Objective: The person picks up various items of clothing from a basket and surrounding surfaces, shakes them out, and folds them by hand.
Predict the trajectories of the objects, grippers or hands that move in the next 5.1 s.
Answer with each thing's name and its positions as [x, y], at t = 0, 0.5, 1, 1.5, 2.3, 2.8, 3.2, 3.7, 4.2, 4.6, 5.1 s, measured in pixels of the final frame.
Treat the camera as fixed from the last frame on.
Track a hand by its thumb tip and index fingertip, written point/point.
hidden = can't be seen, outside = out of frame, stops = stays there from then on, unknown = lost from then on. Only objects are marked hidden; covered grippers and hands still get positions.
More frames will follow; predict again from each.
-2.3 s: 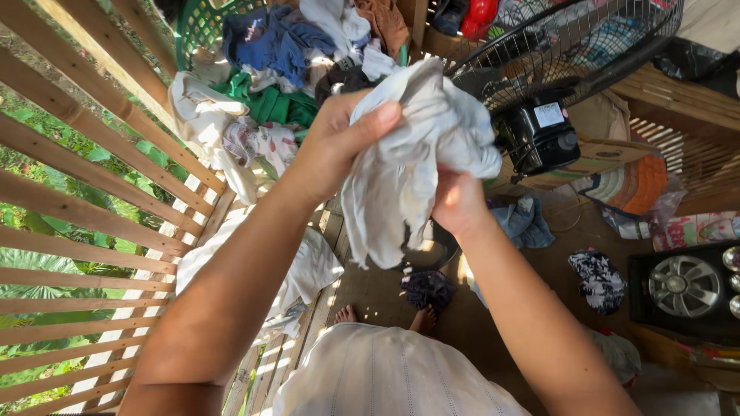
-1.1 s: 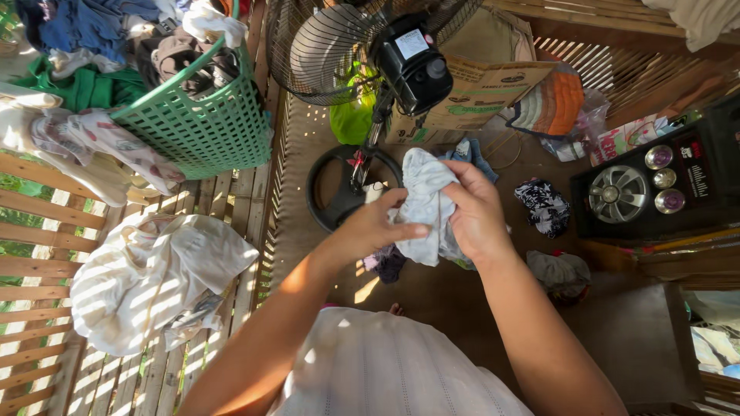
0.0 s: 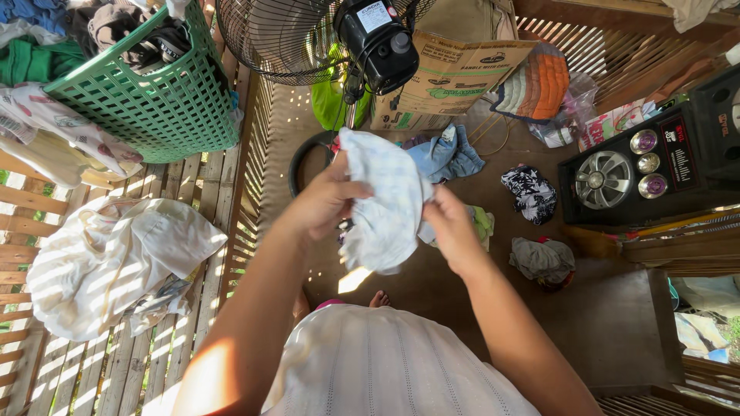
pale blue checked garment: [384, 202] [393, 208] [405, 207] [378, 208] [357, 213] [367, 222] [371, 215] [343, 206] [366, 209] [383, 181] [376, 182]
left hand: [372, 190]/[376, 157] [336, 189]/[371, 183] [355, 198]/[349, 188] [324, 162]/[345, 164] [358, 175]/[384, 180] [349, 187]/[377, 186] [353, 187]/[373, 186] [323, 148]/[359, 153] [353, 163]/[392, 169] [363, 185]/[385, 173] [387, 203]/[391, 194]
right hand: [419, 203]/[410, 190] [461, 162]/[437, 159] [441, 161]/[428, 158] [428, 177]/[428, 184] [395, 219]/[406, 159] [410, 188]/[388, 184] [400, 194]/[395, 181] [414, 189]/[412, 177] [398, 194]/[367, 190] [428, 174]/[402, 157] [412, 187]/[387, 182]

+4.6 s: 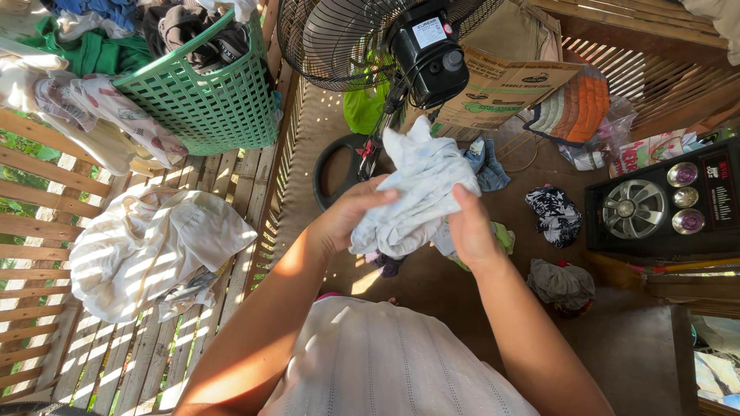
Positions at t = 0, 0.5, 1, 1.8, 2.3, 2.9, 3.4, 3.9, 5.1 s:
pale blue checked garment: [414, 191] [408, 190] [378, 208] [389, 213] [391, 211] [434, 194] [423, 182] [423, 180] [503, 159]
left hand: [396, 193]/[415, 183] [417, 213]/[420, 204] [397, 182]/[399, 188] [420, 221]/[427, 219] [307, 182]/[324, 186] [262, 154]/[278, 150] [324, 99]/[372, 110] [478, 150]/[472, 131] [515, 108]/[517, 107]
right hand: [460, 188]/[433, 168] [442, 200]/[415, 191] [447, 175]/[392, 198] [432, 165]/[377, 153] [414, 179]/[402, 174] [496, 158]/[508, 152] [474, 175]/[495, 158] [469, 168]/[477, 167] [584, 126]/[581, 132]

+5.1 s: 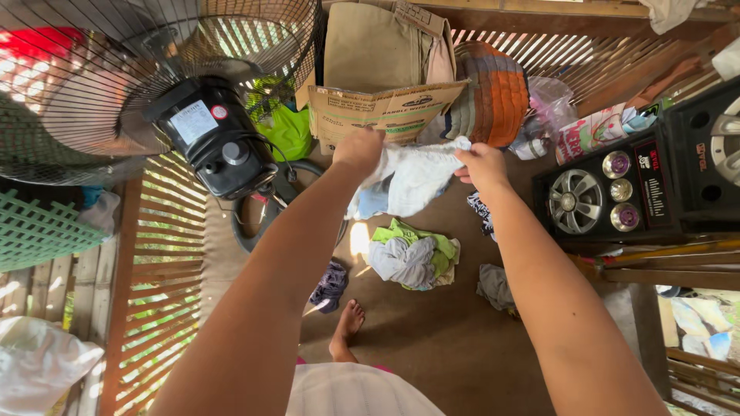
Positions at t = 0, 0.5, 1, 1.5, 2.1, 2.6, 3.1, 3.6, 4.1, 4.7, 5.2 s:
pale blue checked garment: [416, 171] [367, 172] stops
blue and mauve garment: outside outside outside outside outside outside outside outside outside outside [115, 288]
left hand: [374, 146]/[378, 142] [372, 149]/[381, 111] [353, 118]/[350, 69] [208, 100]/outside outside outside outside outside outside outside [80, 314]/[69, 290]
right hand: [457, 151]/[459, 156] [432, 148]/[448, 120] [388, 122]/[403, 72] [229, 104]/[212, 1] outside outside outside outside outside outside [148, 263]/[153, 238]

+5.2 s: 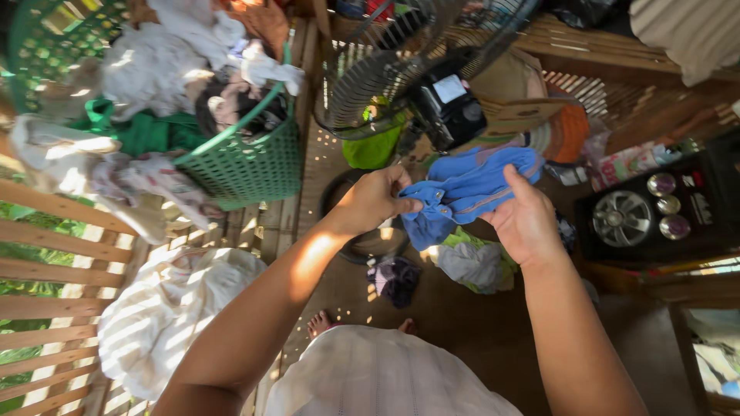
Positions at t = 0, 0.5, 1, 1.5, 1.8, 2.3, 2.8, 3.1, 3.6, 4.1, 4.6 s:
blue and mauve garment: [468, 187] [484, 224] [506, 235] [516, 208] [490, 215] [501, 213] [458, 264] [474, 252] [499, 220] [464, 214] [431, 217]
left hand: [418, 210]/[405, 196] [475, 229]/[463, 226] [463, 198]/[463, 189] [443, 211]/[464, 185] [443, 210]/[461, 174] [481, 230]/[513, 190] [475, 215]/[475, 207] [452, 182]/[457, 220] [497, 217]/[501, 205] [488, 196]/[485, 193] [437, 189]/[443, 176]
right hand: [510, 167]/[487, 162] [503, 213]/[485, 212] [562, 223]/[561, 210] [567, 227]/[566, 195] [535, 238]/[528, 210] [425, 277]/[427, 262] [494, 246]/[475, 239] [524, 234]/[488, 213] [496, 235]/[491, 213] [459, 264]/[461, 230] [444, 262]/[458, 255]

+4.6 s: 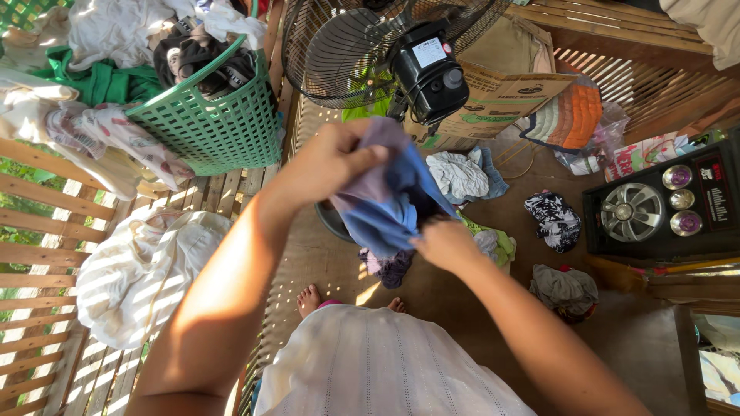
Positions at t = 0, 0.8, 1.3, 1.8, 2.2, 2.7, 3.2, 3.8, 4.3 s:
blue and mauve garment: [391, 191] [422, 209] [477, 221] [519, 248] [519, 240] [519, 248] [524, 266] [491, 246] [491, 246]
left hand: [380, 156]/[391, 143] [359, 164]/[352, 165] [458, 208]/[459, 210] [570, 231]/[563, 220] [613, 195]/[599, 197] [567, 194]/[565, 189] [548, 229]/[559, 225] [521, 213]/[526, 193] [508, 142]/[532, 104]
right hand: [411, 242]/[429, 235] [487, 171]/[444, 178] [528, 220]/[515, 197] [574, 252]/[569, 224] [574, 290]/[587, 280] [635, 272]/[646, 273] [590, 269]/[594, 270] [565, 239]/[589, 216] [533, 142]/[573, 94]

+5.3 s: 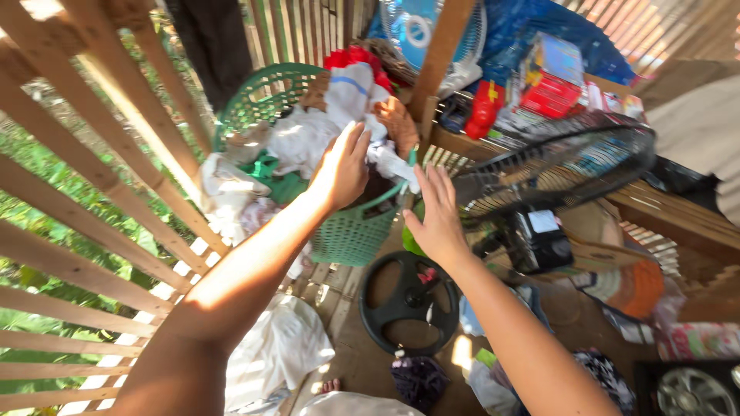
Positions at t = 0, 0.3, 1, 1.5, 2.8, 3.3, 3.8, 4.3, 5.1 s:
white towel with blue stripes: [349, 95] [349, 95] [372, 86] [361, 52] [573, 121] [578, 146] [573, 129] [614, 128] [524, 134]
left hand: [363, 169]/[367, 129] [329, 165]/[320, 130] [374, 112]/[371, 111] outside outside outside unknown
right hand: [407, 213]/[418, 167] [371, 207]/[377, 173] [375, 206]/[378, 184] [371, 202]/[375, 181] outside [727, 210]/[727, 206] [697, 209]/[694, 202] [646, 181]/outside [693, 207]/[734, 169]

